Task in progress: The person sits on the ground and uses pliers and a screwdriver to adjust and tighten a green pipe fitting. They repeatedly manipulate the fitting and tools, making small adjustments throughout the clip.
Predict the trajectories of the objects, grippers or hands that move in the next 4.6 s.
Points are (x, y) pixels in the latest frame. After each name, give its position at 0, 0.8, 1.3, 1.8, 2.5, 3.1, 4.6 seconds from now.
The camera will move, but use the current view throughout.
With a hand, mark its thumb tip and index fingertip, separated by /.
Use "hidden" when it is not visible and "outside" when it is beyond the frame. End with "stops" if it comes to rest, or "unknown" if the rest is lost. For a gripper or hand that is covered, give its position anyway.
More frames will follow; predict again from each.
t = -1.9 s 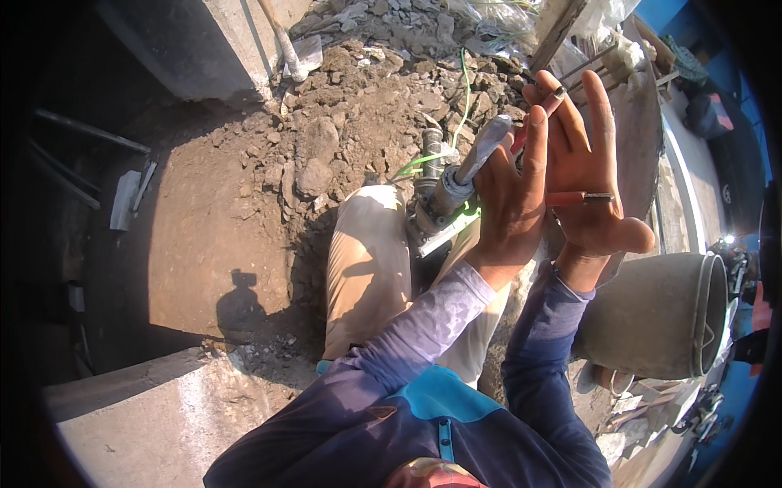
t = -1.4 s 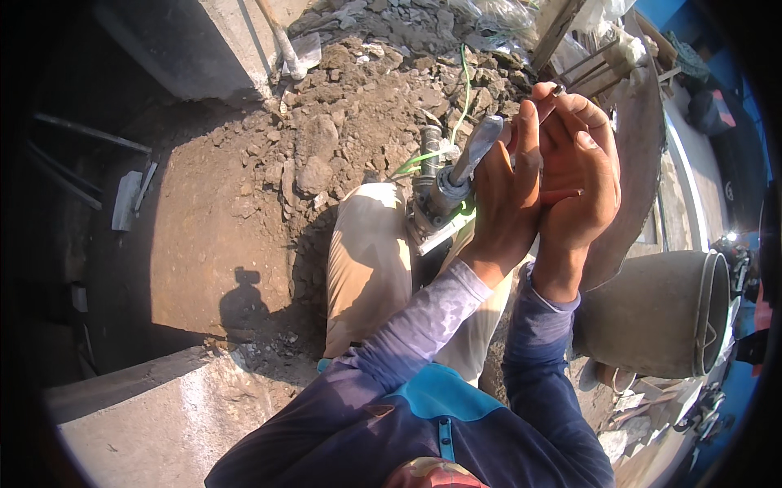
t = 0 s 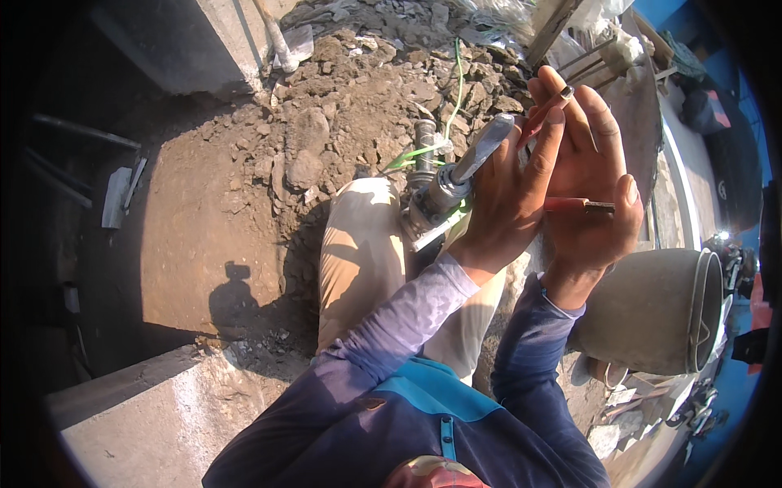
red-handled pincer pliers: (550, 201) (553, 193) (556, 193) (550, 198) (547, 205) (541, 208) (544, 217)
left hand: (568, 177)/(561, 109) (544, 168)/(564, 111) (547, 164)/(566, 108) (553, 168)/(559, 112) (558, 169)/(564, 118) (564, 187)/(557, 126) (586, 224)/(552, 116)
right hand: (628, 171)/(584, 84) (573, 102)/(566, 77) (575, 101)/(569, 74) (570, 102)/(563, 73) (571, 107)/(564, 78) (571, 111)/(564, 85) (620, 148)/(577, 108)

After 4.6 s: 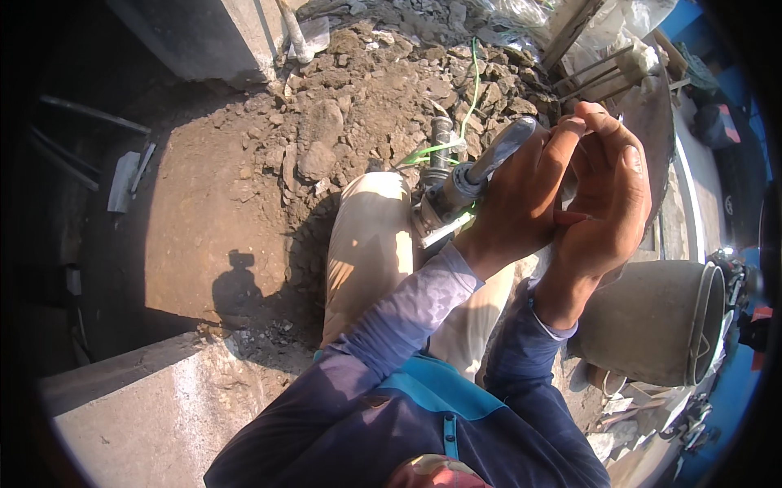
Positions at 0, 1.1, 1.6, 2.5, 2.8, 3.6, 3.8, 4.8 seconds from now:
red-handled pincer pliers: (561, 216) (561, 229) (570, 230) (583, 209) (586, 209) (582, 204) (580, 203) (574, 205)
left hand: (601, 225)/(574, 117) (594, 248)/(603, 154) (597, 222)/(601, 137) (597, 194)/(603, 118) (596, 191)/(605, 117) (579, 187)/(592, 108) (577, 187)/(587, 107) (582, 190)/(575, 104)
right hand: (638, 154)/(598, 112) (649, 188)/(609, 164) (640, 166)/(629, 129) (618, 124)/(614, 98) (620, 121)/(613, 98) (612, 110)/(604, 88) (610, 108)/(602, 85) (606, 110)/(599, 88)

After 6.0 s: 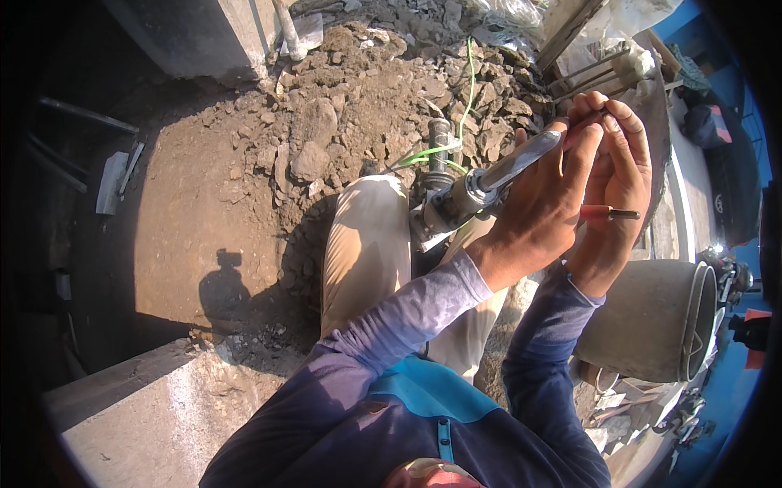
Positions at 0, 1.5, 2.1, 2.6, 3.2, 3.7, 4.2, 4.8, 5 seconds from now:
red-handled pincer pliers: (583, 211) (582, 227) (585, 227) (581, 225) (573, 225) (574, 226) (576, 229) (575, 240) (575, 246)
left hand: (581, 196)/(591, 122) (586, 213)/(602, 143) (585, 213)/(602, 144) (578, 204)/(593, 142) (609, 231)/(569, 132) (612, 231)/(572, 121) (584, 206)/(575, 137) (592, 240)/(583, 169) (588, 240)/(585, 180)
right hand: (612, 124)/(606, 105) (619, 141)/(619, 119) (622, 144)/(621, 119) (649, 151)/(621, 115) (663, 177)/(625, 116) (677, 187)/(624, 115) (679, 104)/(625, 104) (670, 103)/(621, 113) (674, 115)/(627, 123)

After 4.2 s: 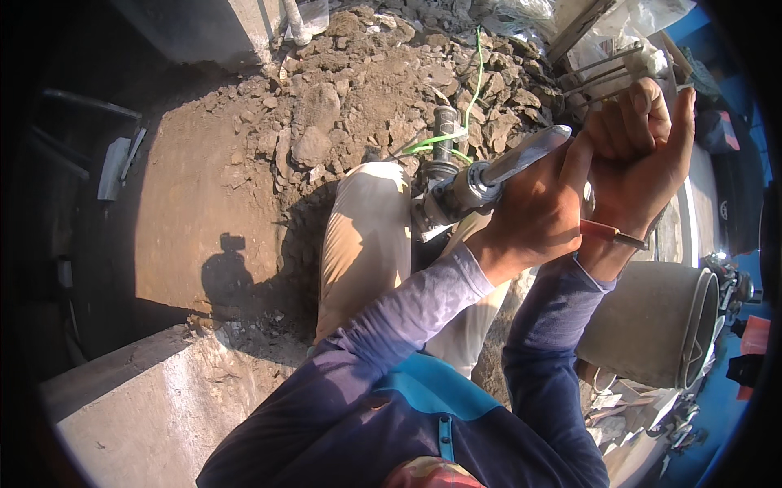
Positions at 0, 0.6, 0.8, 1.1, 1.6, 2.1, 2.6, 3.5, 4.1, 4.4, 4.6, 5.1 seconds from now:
red-handled pincer pliers: (584, 227) (583, 239) (582, 244) (581, 239) (590, 233) (593, 224) (596, 236) (589, 219) (582, 218) (578, 216) (546, 172) (563, 171)
green demolition hammer with chisel bit: (457, 196) (457, 196) (457, 196) (457, 196) (457, 196) (457, 196) (457, 196) (457, 196) (457, 196) (457, 196) (457, 196) (471, 211)
left hand: (594, 203)/(587, 130) (600, 239)/(594, 164) (596, 239)/(595, 175) (592, 238)/(603, 163) (599, 217)/(617, 144) (593, 199)/(609, 122) (609, 219)/(618, 135) (589, 190)/(594, 115) (612, 210)/(591, 118) (591, 203)/(577, 132) (555, 254)/(566, 179) (533, 227)/(532, 123)
right hand: (697, 103)/(641, 98) (688, 102)/(637, 108) (690, 114)/(642, 118) (704, 161)/(650, 116) (636, 152)/(627, 122) (625, 128)/(614, 98) (632, 129)/(622, 101) (654, 135)/(612, 84) (662, 169)/(627, 100) (654, 172)/(621, 99) (655, 176)/(619, 107) (627, 155)/(599, 97)

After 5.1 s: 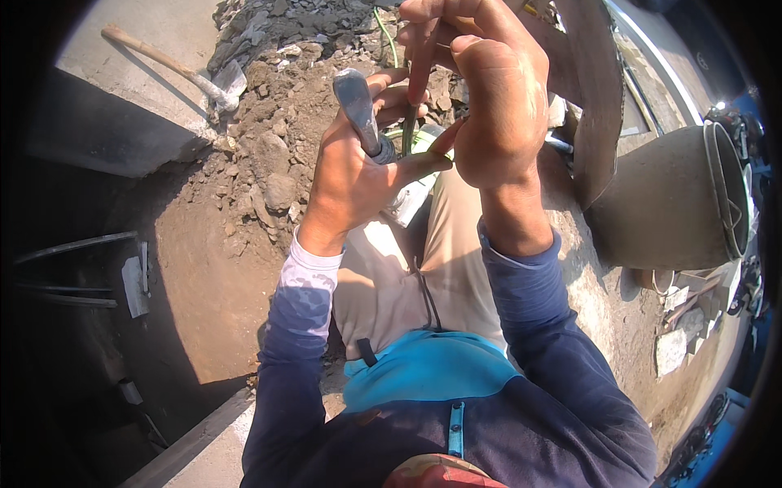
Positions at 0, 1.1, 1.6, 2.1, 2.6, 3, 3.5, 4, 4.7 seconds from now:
red-handled pincer pliers: (415, 104) (493, 120) (493, 115) (498, 120) (495, 143) (520, 163) (474, 184) (487, 183) (481, 189)
left hand: (454, 169)/(402, 76) (506, 91)/(437, 46) (508, 93)/(449, 45) (520, 103)/(469, 51) (508, 113)/(459, 46) (521, 145)/(494, 68) (539, 208)/(515, 122) (510, 182)/(507, 119) (498, 199)/(501, 141)
right hand: (466, 41)/(413, 12) (538, 15)/(474, 0) (529, 14)/(480, 10) (526, 27)/(497, 31) (583, 37)/outside (562, 75)/(540, 47) (568, 88)/(548, 65) (585, 91)/(567, 68) (585, 105)/(570, 82)

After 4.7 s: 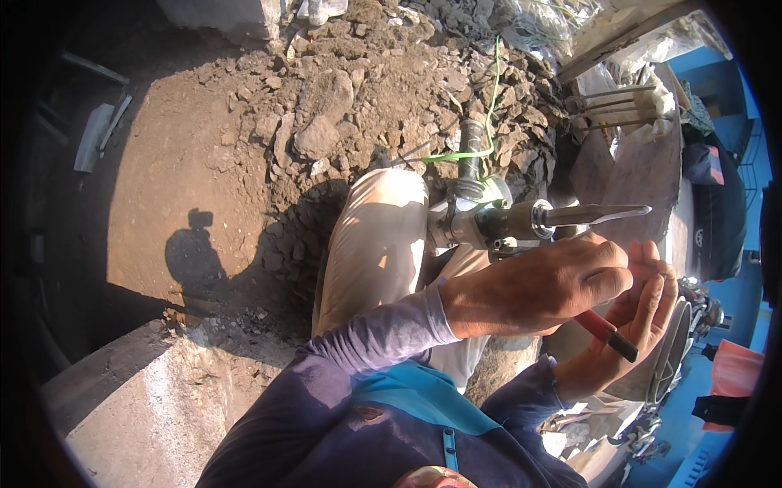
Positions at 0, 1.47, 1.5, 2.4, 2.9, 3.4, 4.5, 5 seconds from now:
red-handled pincer pliers: (568, 287) (568, 297) (565, 297) (567, 279) (553, 284) (530, 351) (564, 345) (575, 329)
green demolition hammer with chisel bit: (480, 222) (480, 222) (480, 222) (480, 222) (480, 222) (489, 225) (536, 251) (555, 257)
left hand: (582, 304)/(624, 280) (555, 294)/(569, 261) (551, 288)/(565, 259) (530, 243)/(510, 248) (452, 250)/(556, 116) (564, 209)/(533, 208) (593, 231)/(577, 207) (526, 367)/(560, 350)
right hand: (660, 282)/(659, 260) (662, 345)/(646, 266) (656, 356)/(643, 280) (689, 280)/(641, 301) (684, 280)/(657, 301) (643, 327)/(623, 346) (648, 314)/(628, 334) (662, 301)/(646, 318)

